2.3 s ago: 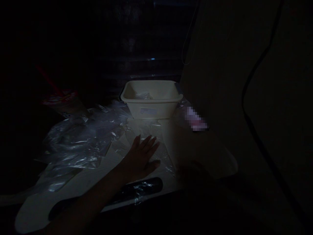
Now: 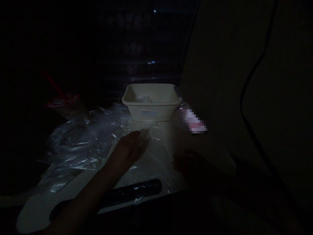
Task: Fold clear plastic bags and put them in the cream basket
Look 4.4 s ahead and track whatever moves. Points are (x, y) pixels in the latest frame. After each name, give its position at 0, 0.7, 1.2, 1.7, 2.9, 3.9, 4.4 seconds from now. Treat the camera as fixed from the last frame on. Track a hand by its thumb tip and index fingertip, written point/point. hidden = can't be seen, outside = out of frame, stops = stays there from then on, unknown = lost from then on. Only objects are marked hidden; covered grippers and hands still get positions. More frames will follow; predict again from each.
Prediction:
clear plastic glove-shaped bag: (148, 163) (139, 162) (138, 162) (142, 162) (140, 163) (143, 162) (143, 162)
left hand: (142, 146)/(145, 135) (146, 218)/(152, 194) (133, 185)/(137, 165) (132, 185)/(137, 168) (136, 173)/(135, 153) (136, 173)/(141, 154) (134, 174)/(140, 154)

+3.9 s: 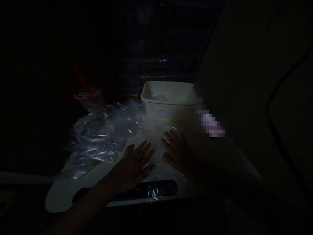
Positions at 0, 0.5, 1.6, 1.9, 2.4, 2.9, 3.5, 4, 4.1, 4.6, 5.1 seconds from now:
clear plastic glove-shaped bag: (157, 160) (157, 160) (161, 164) (160, 169) (162, 169) (163, 165) (164, 159) stops
left hand: (150, 170)/(155, 152) (149, 171)/(156, 152) (151, 209)/(163, 198) (148, 228)/(157, 202) (144, 186)/(154, 176) (150, 173)/(157, 166) (149, 158)/(152, 157) (147, 158)/(151, 152) (148, 154)/(150, 148) (144, 152)/(143, 147) (163, 165)/(159, 147)
right hand: (163, 157)/(161, 141) (168, 155)/(165, 140) (186, 187)/(176, 173) (184, 181)/(172, 172) (185, 188)/(172, 182) (186, 169)/(176, 166) (184, 157)/(177, 148) (182, 155)/(179, 142) (181, 152)/(180, 142) stops

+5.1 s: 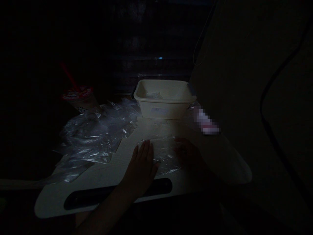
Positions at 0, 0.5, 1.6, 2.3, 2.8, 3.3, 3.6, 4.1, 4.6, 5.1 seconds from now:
left hand: (158, 164)/(154, 146) (155, 166)/(155, 147) (160, 168)/(149, 145) (159, 159)/(160, 143) (160, 160)/(155, 143) (159, 162)/(149, 142) (154, 159)/(148, 142) (159, 160)/(159, 143) (161, 161)/(153, 142) (160, 163)/(157, 142)
right hand: (175, 149)/(174, 142) (148, 167)/(147, 146) (164, 160)/(165, 142) (157, 158)/(155, 140) (161, 157)/(160, 141) (166, 155)/(166, 140) (168, 154)/(167, 140) (157, 159)/(155, 142) (165, 155)/(163, 140) (165, 154)/(163, 140)

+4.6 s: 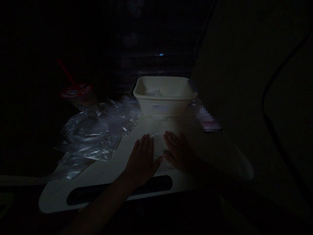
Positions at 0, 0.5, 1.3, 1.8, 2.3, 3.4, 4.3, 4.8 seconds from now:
clear plastic glove-shaped bag: (158, 151) (159, 152) (159, 151) (160, 150) (161, 145) (158, 148) stops
left hand: (161, 159)/(153, 140) (160, 161)/(157, 140) (162, 169)/(173, 162) (166, 173)/(171, 169) (147, 136)/(148, 136) (148, 139)/(152, 142) (146, 145)/(150, 148) (148, 147)/(149, 150)
right hand: (165, 153)/(163, 138) (166, 152)/(164, 137) (170, 147)/(167, 133) (179, 139)/(173, 128) (187, 128)/(168, 130) (169, 146)/(169, 146) (170, 143)/(172, 146) (175, 133)/(169, 141)

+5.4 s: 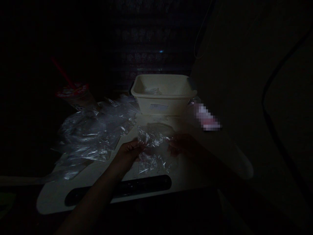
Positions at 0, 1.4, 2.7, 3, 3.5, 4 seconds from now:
left hand: (145, 147)/(147, 148) (152, 157)/(154, 141) (153, 161)/(152, 144) stops
right hand: (170, 143)/(170, 147) (175, 142)/(169, 131) (152, 165)/(156, 143) (158, 161)/(162, 141) (175, 151)/(177, 138) (157, 158)/(157, 140)

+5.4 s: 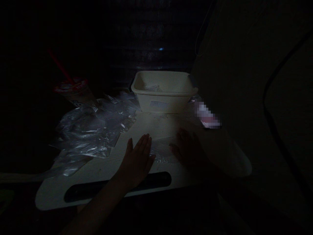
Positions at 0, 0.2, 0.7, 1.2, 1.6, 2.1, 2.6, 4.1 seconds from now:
clear plastic glove-shaped bag: (157, 150) (158, 150) (158, 151) (156, 151) (155, 142) (153, 127) stops
left hand: (154, 156)/(152, 140) (154, 157)/(152, 140) (153, 157)/(153, 139) (152, 142)/(153, 132) (155, 138)/(154, 142) (149, 127)/(149, 122) (151, 125)/(154, 123) (149, 124)/(151, 123)
right hand: (172, 145)/(175, 136) (169, 141)/(166, 134) (164, 146)/(164, 142) (164, 142)/(161, 140) (163, 119)/(159, 124) (159, 123)/(157, 123) (159, 126)/(163, 129) (159, 124)/(164, 131)

